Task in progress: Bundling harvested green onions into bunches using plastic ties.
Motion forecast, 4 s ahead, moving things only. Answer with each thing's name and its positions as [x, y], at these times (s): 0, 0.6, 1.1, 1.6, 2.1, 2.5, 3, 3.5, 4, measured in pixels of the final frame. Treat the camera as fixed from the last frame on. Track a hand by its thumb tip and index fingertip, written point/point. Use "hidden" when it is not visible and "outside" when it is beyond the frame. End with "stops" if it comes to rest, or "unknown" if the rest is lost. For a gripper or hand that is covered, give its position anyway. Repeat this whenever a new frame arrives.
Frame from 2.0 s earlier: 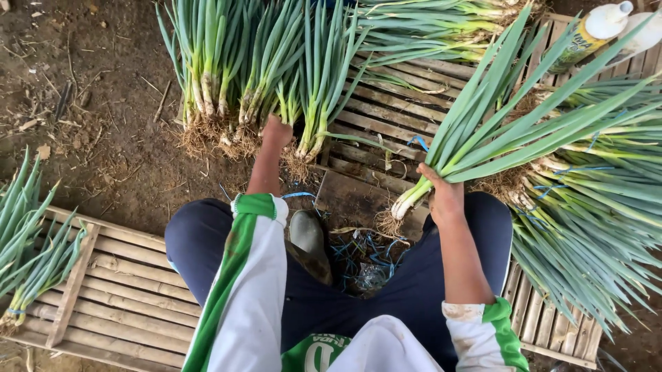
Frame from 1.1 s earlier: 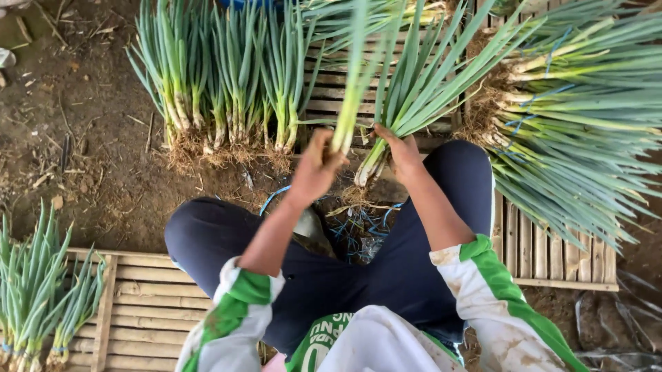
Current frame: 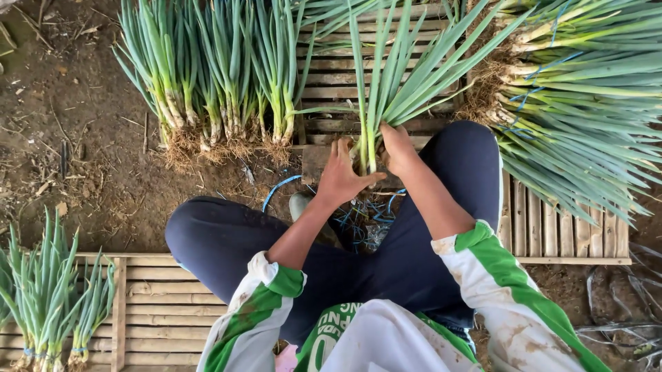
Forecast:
bunch of green onions: [398, 93] [330, 84] [316, 77] [297, 80] [310, 81] [316, 80] [392, 76] [376, 75] [363, 76]
blue plastic tie: hidden [370, 139] [358, 142] [348, 145] [354, 54] [341, 87] [328, 122] stops
left hand: [385, 175]/[354, 145] [346, 153]/[333, 133] [339, 140]/[315, 122] [326, 137]/[309, 119] [339, 140]/[318, 121] [339, 143]/[322, 128] [354, 165]/[339, 132] [360, 156]/[342, 131] [347, 151]/[348, 136]
right hand: [374, 119]/[391, 123] [351, 143]/[355, 135] [354, 151]/[354, 144] [356, 149]/[356, 142] [342, 147]/[347, 138] [340, 151]/[346, 143] [336, 150]/[350, 128] [348, 128]/[361, 116] [354, 127]/[364, 120]

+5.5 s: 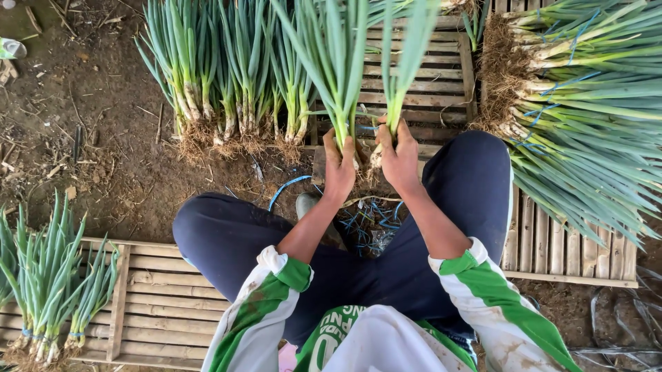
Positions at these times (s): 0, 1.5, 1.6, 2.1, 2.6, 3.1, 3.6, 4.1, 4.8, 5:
bunch of green onions: [341, 83] [357, 80] [356, 81] [356, 81] [340, 79] [421, 91] [424, 102] [419, 103] [435, 103] [439, 101]
blue plastic tie: hidden [412, 97] [388, 99] [406, 106] [396, 104] [364, 106] [348, 133] [344, 143] [358, 114] [356, 114]
left hand: [348, 139]/[342, 128] [366, 145]/[350, 124] [368, 148]/[349, 125] [370, 154]/[346, 124] [348, 140]/[340, 122] [385, 172]/[373, 144] [386, 191]/[387, 177] [390, 190]/[392, 181] [384, 180]/[369, 183] [384, 180]/[368, 182]
right hand: [383, 126]/[376, 124] [364, 140]/[364, 135] [362, 141]/[363, 137] [362, 140]/[362, 142] [425, 117]/[427, 111] [369, 143]/[368, 128] [374, 149]/[369, 147] [372, 152]/[369, 151] [367, 142]/[368, 142] [363, 142]/[367, 139]

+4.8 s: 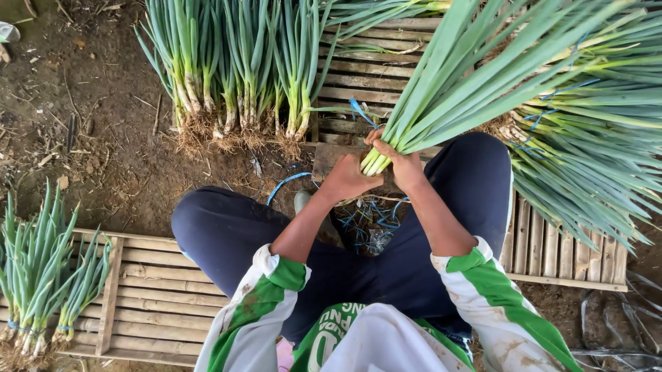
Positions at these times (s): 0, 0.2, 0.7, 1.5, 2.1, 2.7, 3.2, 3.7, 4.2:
bunch of green onions: [440, 103] [443, 102] [447, 101] [465, 83] [436, 91] [436, 96] [429, 102] [432, 101] [440, 98]
blue plastic tie: [362, 113] [360, 112] [365, 123] [387, 109] [373, 126] [369, 128] [373, 129] [377, 127] [381, 123]
thin green onion stalk: hidden hidden hidden hidden [255, 74] [413, 78] [421, 75] [425, 76] hidden
left hand: [386, 179]/[371, 182] [385, 179]/[369, 181] [355, 149]/[352, 131] [285, 129]/[282, 129] [233, 107]/[228, 91] [369, 158]/[370, 168] [379, 168]/[375, 172] [378, 168]/[378, 163] [384, 173]/[374, 151]
right hand: [371, 140]/[371, 141] [367, 141]/[370, 138] [381, 133]/[384, 133] [397, 122]/[403, 122] [375, 131]/[382, 127] [381, 131]/[386, 136] [395, 127]/[381, 128] [402, 130]/[381, 130] [369, 130]/[388, 131]

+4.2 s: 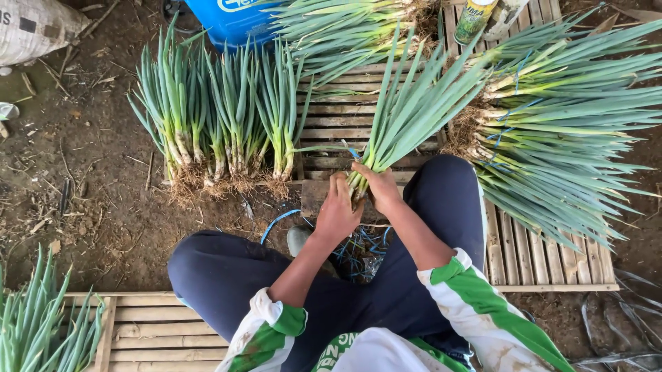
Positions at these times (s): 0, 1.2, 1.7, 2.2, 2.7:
bunch of green onions: [401, 126] [393, 123] [328, 119] [352, 112] [378, 132]
blue plastic tie: [354, 154] [357, 136] [368, 133] [350, 143] [333, 154]
left hand: [362, 198]/[350, 179] [369, 208]/[361, 182] [347, 187]/[343, 177] [362, 191]/[347, 166] [379, 211]/[368, 190]
right hand: [343, 161]/[362, 160] [352, 169]/[359, 154] [382, 156]/[376, 147] [335, 191]/[343, 165] [355, 176]/[349, 167]

